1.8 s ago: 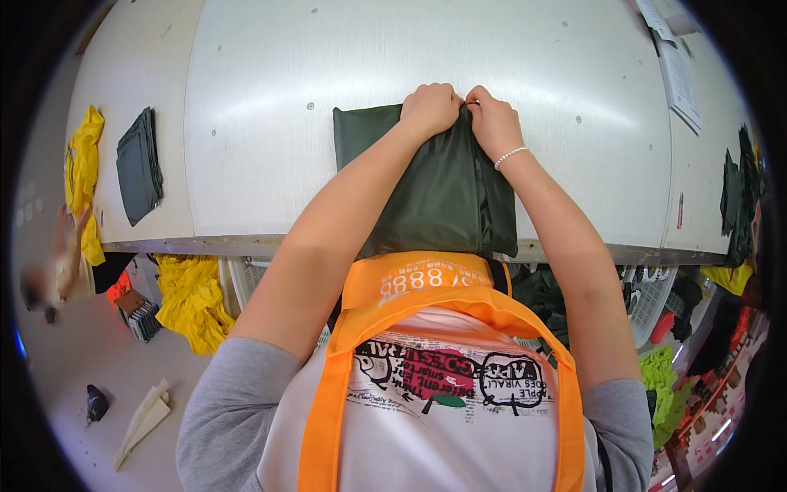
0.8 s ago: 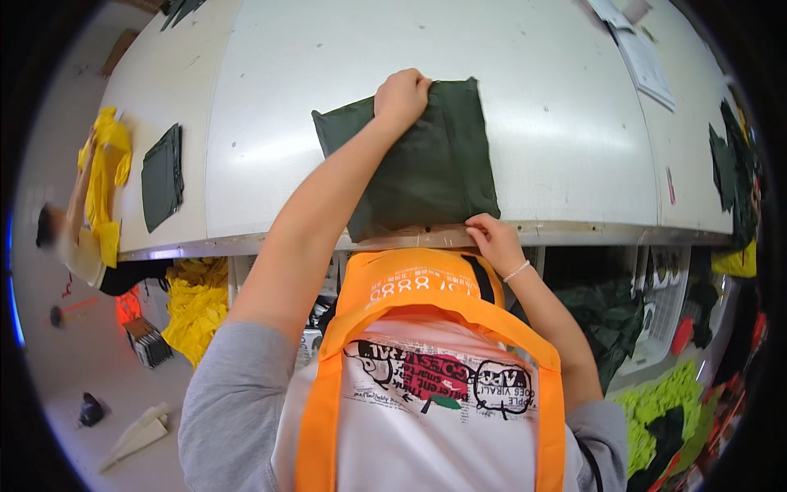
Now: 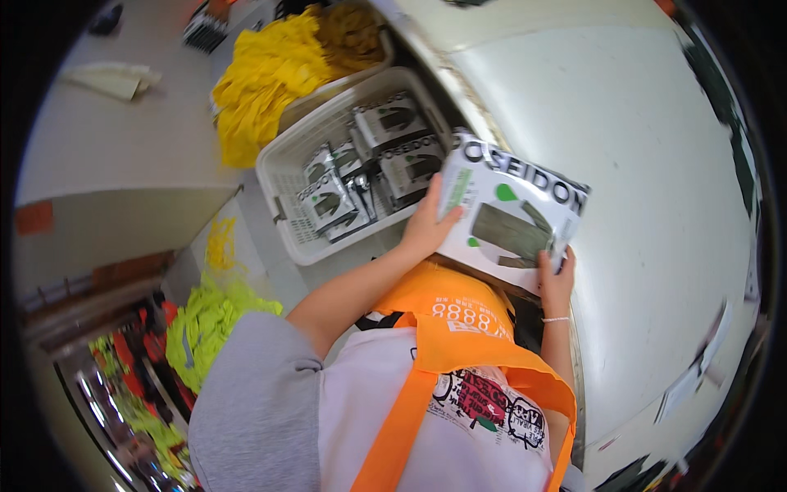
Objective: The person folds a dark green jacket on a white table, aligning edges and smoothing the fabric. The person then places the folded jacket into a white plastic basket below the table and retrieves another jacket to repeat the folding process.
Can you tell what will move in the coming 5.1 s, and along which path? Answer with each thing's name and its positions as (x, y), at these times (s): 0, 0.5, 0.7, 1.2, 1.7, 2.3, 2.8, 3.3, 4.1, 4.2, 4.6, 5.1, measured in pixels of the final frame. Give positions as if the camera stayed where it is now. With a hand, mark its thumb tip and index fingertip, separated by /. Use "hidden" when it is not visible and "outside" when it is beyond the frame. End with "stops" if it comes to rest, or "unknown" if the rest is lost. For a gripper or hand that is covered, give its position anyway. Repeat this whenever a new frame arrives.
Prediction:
white Poseidon jacket package: (509, 215) (313, 163) stops
dark green hooded jacket: hidden hidden hidden (466, 422) (466, 422) (460, 436) outside outside (507, 489) outside outside outside
left hand: (459, 210)/(435, 176) (243, 192)/(233, 194) (295, 188)/(291, 187) (542, 318)/(567, 311) (570, 388)/(592, 385) (568, 385)/(590, 383) (508, 439)/(478, 435) outside outside outside (495, 489)/(512, 485) (651, 481)/(655, 489)
right hand: (543, 253)/(565, 245) (347, 221)/(356, 206) (405, 262)/(415, 254) (481, 371)/(479, 369) (489, 427)/(498, 424) (451, 444)/(453, 440) outside outside outside outside outside outside

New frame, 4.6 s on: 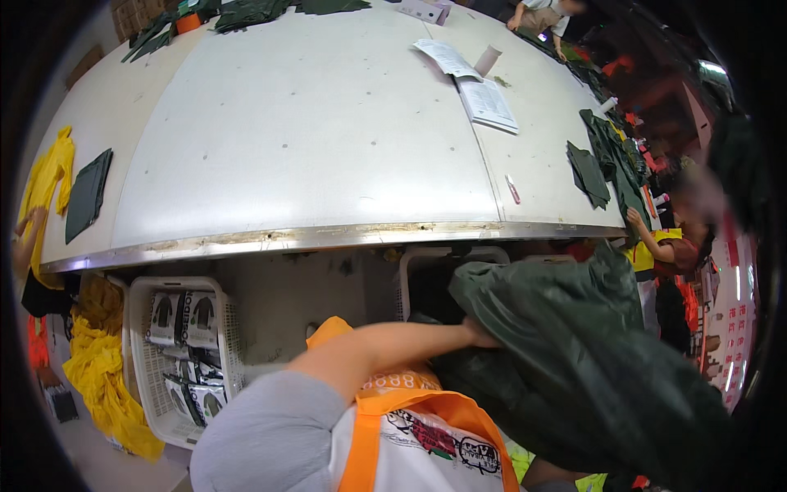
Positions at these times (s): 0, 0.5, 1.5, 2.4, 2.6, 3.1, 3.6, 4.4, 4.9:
dark green hooded jacket: (578, 363) (560, 282) (115, 354) (191, 221) (185, 218) (302, 212) (169, 287) (284, 196) (288, 165)
left hand: (511, 342)/(517, 319) (429, 95)/(465, 82) unknown
right hand: (676, 399)/(682, 385) (659, 429)/(664, 423) (283, 302)/(265, 290) (286, 346)/(259, 333) (328, 194)/(352, 131) (601, 144)/(598, 147) (699, 152)/(694, 149) (375, 102)/(382, 110) (395, 148)/(404, 138)

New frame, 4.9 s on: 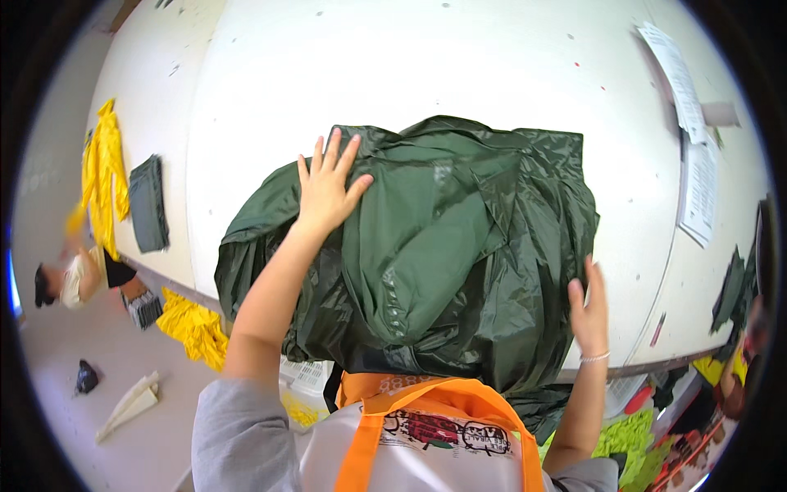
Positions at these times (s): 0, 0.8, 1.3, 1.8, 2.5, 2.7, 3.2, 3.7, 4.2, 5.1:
dark green hooded jacket: (418, 252) (403, 255) (382, 292) (384, 273) (373, 284) (371, 284) (396, 286) (392, 282) (408, 257) (416, 267)
left hand: (366, 177)/(355, 138) (351, 273)/(351, 284) (341, 261)/(367, 246) (395, 285)/(416, 273) (407, 313)/(414, 296) (381, 340)/(408, 305) (307, 208)/(327, 205) (313, 207)/(295, 207) (399, 294)/(400, 279) (400, 296)/(410, 277)
right hand: (571, 286)/(590, 259) (444, 249)/(446, 251) (531, 244)/(510, 219) (515, 236)/(490, 225) (407, 281)/(400, 274) (408, 256)/(407, 249) (501, 280)/(498, 271) (502, 290)/(479, 280) (499, 262)/(509, 261) (487, 246)/(502, 233)

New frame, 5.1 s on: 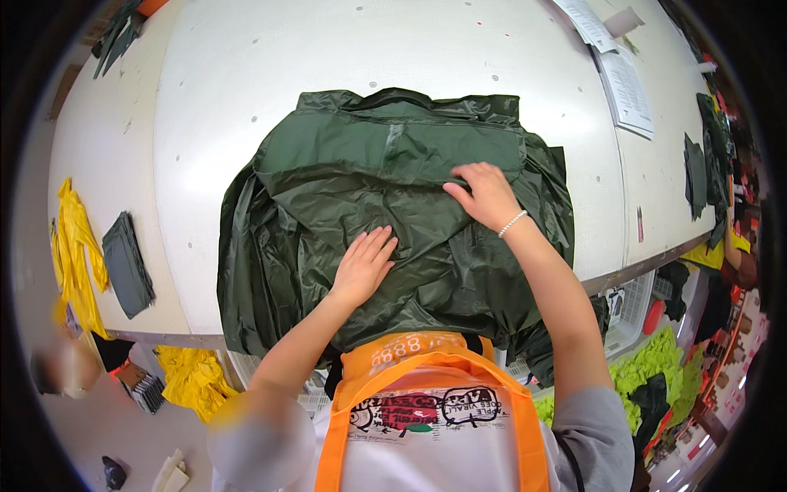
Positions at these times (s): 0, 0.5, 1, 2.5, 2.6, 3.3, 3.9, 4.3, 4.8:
dark green hooded jacket: (396, 228) (407, 223) (452, 203) (445, 191) (448, 188) (385, 223) (388, 227) (381, 216) (357, 218)
pink thread snips: (641, 224) (641, 224) (629, 206) (528, 124) (529, 124) (593, 165) stops
left hand: (391, 264)/(394, 241) (383, 276)/(380, 259) (456, 161)/(462, 141) (502, 117)/(500, 114) (500, 118)/(498, 115) (273, 257)/(231, 248) (267, 280)/(251, 283) (240, 249)/(211, 251) (253, 178)/(244, 176)
right hand: (451, 184)/(460, 171) (455, 167)/(472, 163) (627, 203)/(629, 206) (519, 134)/(523, 127) (521, 134)/(525, 126) (530, 245)/(562, 214) (547, 179)/(542, 152) (471, 178)/(469, 136) (408, 194)/(404, 163)

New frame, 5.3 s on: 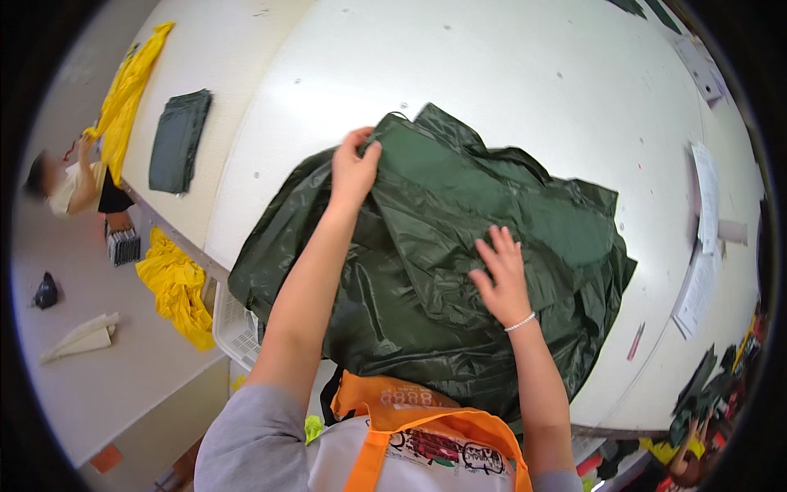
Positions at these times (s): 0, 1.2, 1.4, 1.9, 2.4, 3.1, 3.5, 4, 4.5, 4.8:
dark green hooded jacket: (433, 264) (460, 272) (449, 270) (446, 273) (452, 274) (452, 278) (452, 275) (452, 273) (460, 272) (464, 272)
left hand: (374, 147)/(363, 131) (485, 257)/(498, 240) (485, 226)/(487, 222) (466, 263)/(472, 256) (469, 259)/(478, 248) (474, 241)/(482, 232) (477, 231)/(482, 219) (484, 207)/(483, 199) (497, 190)/(497, 178) (491, 155)/(489, 140)
right hand: (481, 273)/(487, 244) (480, 308)/(488, 286) (499, 259)/(506, 271) (485, 277)/(496, 257) (492, 246)/(504, 242) (490, 244)/(495, 236) (498, 225)/(496, 221) (500, 219)/(504, 211) (511, 211)/(512, 198) (513, 206)/(512, 194)

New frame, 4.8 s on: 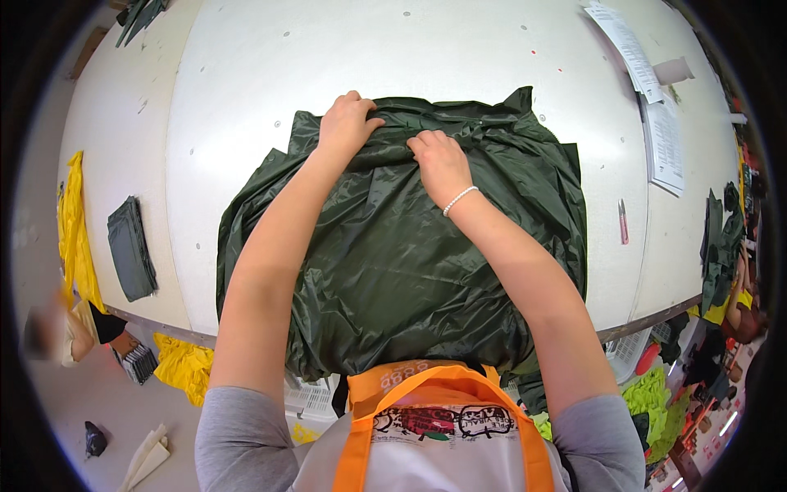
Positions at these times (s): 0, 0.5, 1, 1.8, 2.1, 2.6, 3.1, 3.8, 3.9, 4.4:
dark green hooded jacket: (406, 240) (411, 230) (454, 242) (399, 249) (401, 249) (403, 248) (407, 244) (412, 245) (414, 243) (425, 242)
left hand: (379, 121)/(371, 109) (366, 111)/(361, 105) (323, 123)/(323, 121) (339, 139)/(341, 136) (350, 134)/(350, 132) (405, 175)/(389, 152) (460, 180)/(461, 150) (474, 170)/(477, 134) (475, 171)/(481, 139) (476, 153)/(472, 138)
right hand: (420, 156)/(413, 147) (414, 129)/(416, 127) (406, 124)/(404, 120) (412, 171)/(380, 151) (407, 169)/(362, 148) (430, 153)/(431, 132) (465, 139)/(456, 126) (504, 141)/(501, 119) (505, 146)/(506, 122) (497, 144)/(499, 138)

